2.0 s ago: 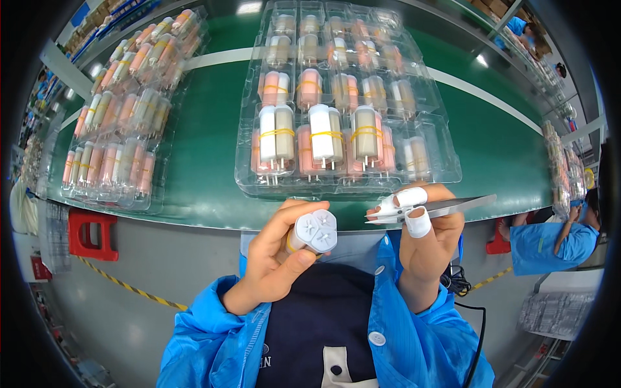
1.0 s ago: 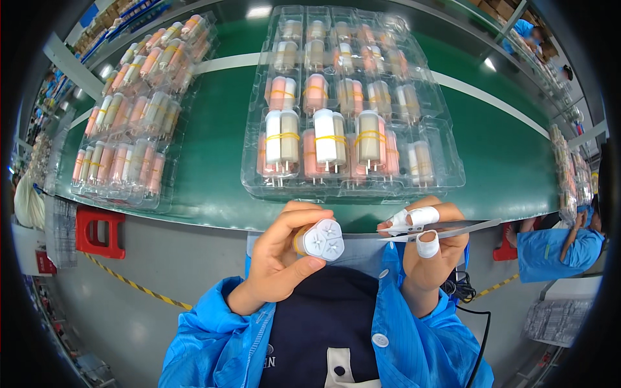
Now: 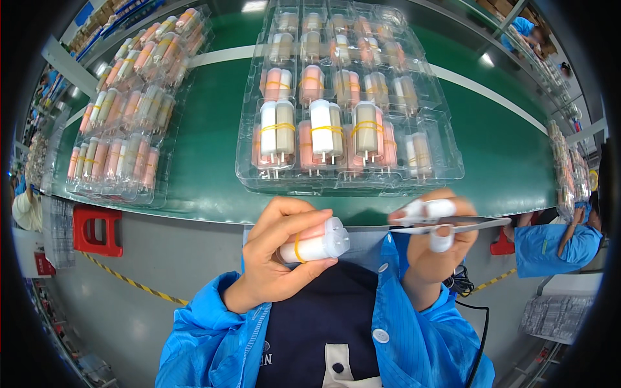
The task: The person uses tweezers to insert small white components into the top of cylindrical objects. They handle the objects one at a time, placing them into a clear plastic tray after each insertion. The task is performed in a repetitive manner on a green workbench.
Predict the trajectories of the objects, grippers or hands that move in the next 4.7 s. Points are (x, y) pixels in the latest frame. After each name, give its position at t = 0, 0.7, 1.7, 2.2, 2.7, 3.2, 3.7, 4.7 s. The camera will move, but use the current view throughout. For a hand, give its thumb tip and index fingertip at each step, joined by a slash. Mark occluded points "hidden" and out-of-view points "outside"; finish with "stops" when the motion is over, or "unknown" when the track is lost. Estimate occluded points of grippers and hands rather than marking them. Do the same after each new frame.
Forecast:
metal tweezers: (450, 226) (500, 179) (493, 180) (491, 183) (489, 184) (490, 184) (487, 184) (501, 195)
rubber-banded bundle of three cylinders: (313, 242) (250, 233) (247, 243) (203, 36) (297, 36) (278, 40) (273, 71) (273, 71)
rubber-banded bundle of three cylinders: (107, 107) (107, 107) (107, 107) (107, 107) (107, 107) (107, 107) (108, 112) (115, 129)
left hand: (333, 258)/(328, 213) (271, 255)/(258, 197) (223, 206)/(276, 190) (164, 4)/outside (306, 47)/(295, 23) (304, 78)/(288, 54) (110, 121)/(95, 103) (113, 152)/(126, 108)
right hand: (439, 230)/(436, 204) (498, 167)/(489, 160) (488, 171)/(482, 160) (485, 170)/(480, 163) (482, 174)/(479, 168) (484, 172)/(478, 164) (481, 174)/(478, 165) (498, 182)/(495, 171)

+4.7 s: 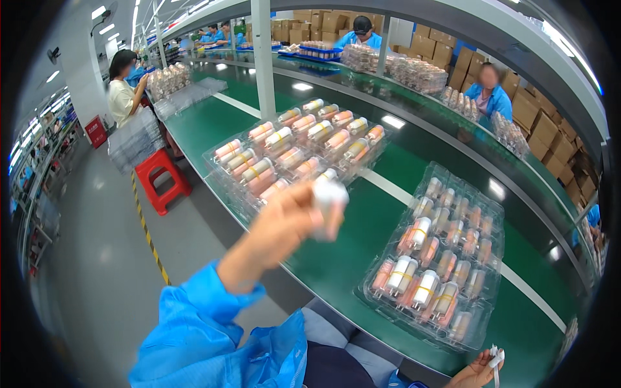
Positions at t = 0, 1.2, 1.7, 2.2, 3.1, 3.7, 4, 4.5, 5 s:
metal tweezers: (496, 369) (430, 348) (430, 346) (430, 344) (437, 344) (429, 345) stops
rubber-banded bundle of three cylinders: (329, 202) (374, 333) stops
left hand: (324, 218)/(340, 193) (372, 350)/(392, 320) (373, 349)/(391, 322) (373, 348)/(390, 325) (370, 349)/(392, 323) (369, 343)/(386, 322) stops
right hand: (499, 359)/(501, 352) (400, 344)/(412, 331) (400, 342)/(410, 330) (402, 340)/(410, 331) (411, 343)/(422, 329) (402, 339)/(411, 329) unknown

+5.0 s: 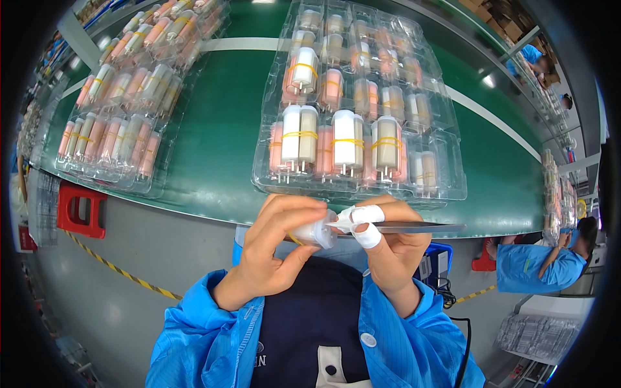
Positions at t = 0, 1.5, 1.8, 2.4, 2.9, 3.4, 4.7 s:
metal tweezers: (396, 227) (400, 233) (404, 235) (401, 236) (398, 224) (409, 212) (403, 240)
left hand: (312, 245)/(318, 212) (325, 257)/(321, 212) (324, 257)/(325, 212) (318, 253)/(322, 213) (314, 249)/(324, 214) (319, 255)/(317, 210) (318, 246)/(316, 213)
right hand: (353, 231)/(358, 214) (356, 240)/(362, 218) (359, 238)/(365, 216) (354, 238)/(358, 223) (350, 229)/(349, 219) (368, 223)/(366, 209) (353, 242)/(361, 221)

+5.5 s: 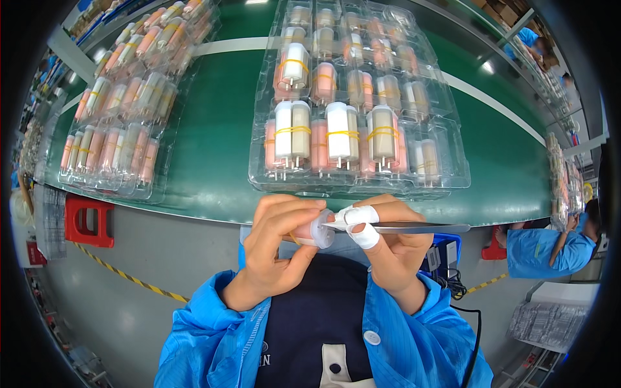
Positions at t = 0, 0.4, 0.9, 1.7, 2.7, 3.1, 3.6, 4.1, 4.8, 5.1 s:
metal tweezers: (397, 227) (398, 216) (402, 212) (401, 226) (398, 224) (397, 230) (414, 203) (403, 231) (393, 230) (392, 225)
left hand: (314, 238)/(313, 210) (315, 237)/(322, 216) (320, 238)/(308, 206) (317, 239)/(314, 210) (315, 236)/(311, 210) (314, 235)/(307, 215) (316, 243)/(316, 206) (331, 249)/(307, 203) (315, 235)/(317, 207) (314, 235)/(317, 207)
right hand: (349, 229)/(352, 213) (348, 225)/(343, 218) (360, 220)/(362, 204) (351, 229)/(358, 210) (348, 226)/(353, 209) (344, 227)/(345, 215) (369, 220)/(369, 202) (359, 239)/(362, 217) (344, 233)/(347, 215) (344, 231)/(345, 213)

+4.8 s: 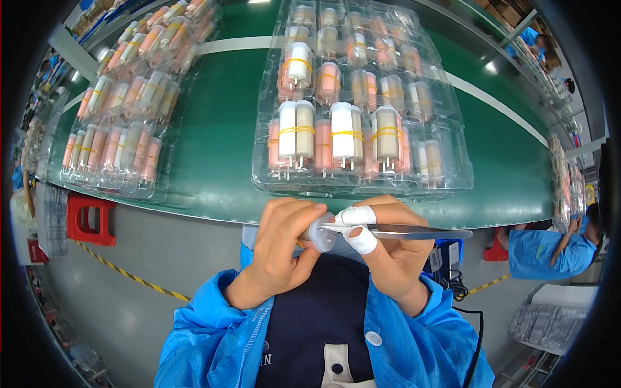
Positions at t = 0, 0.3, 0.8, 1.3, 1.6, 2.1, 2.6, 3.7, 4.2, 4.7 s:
metal tweezers: (396, 231) (395, 226) (395, 224) (416, 210) (416, 225) (413, 228) (478, 239) (489, 180) stops
rubber-banded bundle of three cylinders: (315, 233) (316, 232) (317, 232) (318, 233) (313, 233) (310, 241) (304, 248) (339, 60) (336, 62) (334, 70)
left hand: (318, 235)/(320, 207) (316, 235)/(319, 207) (310, 237)/(320, 204) (334, 257)/(322, 196) (312, 252)/(327, 191) (286, 231)/(342, 202) (277, 237)/(340, 211) (365, 75)/(347, 50) (350, 83)/(360, 52) (102, 133)/(89, 108)
right hand: (347, 234)/(349, 216) (346, 231)/(348, 213) (342, 227)/(343, 215) (381, 218)/(384, 199) (378, 232)/(381, 212) (371, 238)/(377, 217) (467, 253)/(470, 217) (491, 179)/(483, 167) (494, 181)/(485, 169) (488, 184)/(484, 172)

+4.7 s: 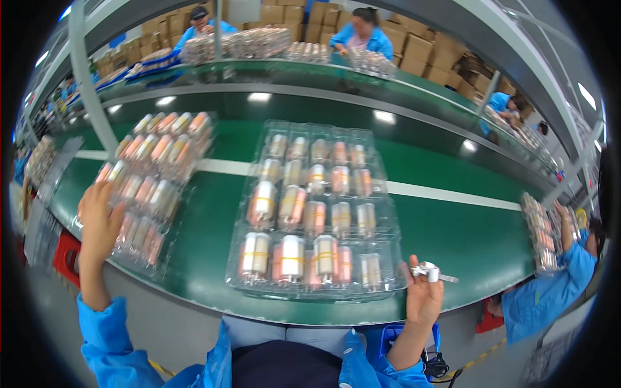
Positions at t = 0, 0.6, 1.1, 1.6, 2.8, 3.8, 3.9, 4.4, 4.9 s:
metal tweezers: (435, 275) (452, 280) (341, 333) (330, 325) (328, 322) (330, 318) (330, 317) (334, 319) (339, 318)
rubber-banded bundle of three cylinders: (112, 218) (123, 221) (281, 333) stops
left hand: (117, 209)/(109, 184) (122, 235)/(116, 206) (273, 338)/(287, 315) stops
right hand: (434, 275)/(431, 266) (454, 279)/(449, 264) (309, 343)/(314, 323) (299, 330)/(299, 316) (299, 328)/(301, 315) (294, 324)/(291, 318) (294, 325)/(291, 318) (308, 326)/(308, 311) (308, 324)/(313, 309)

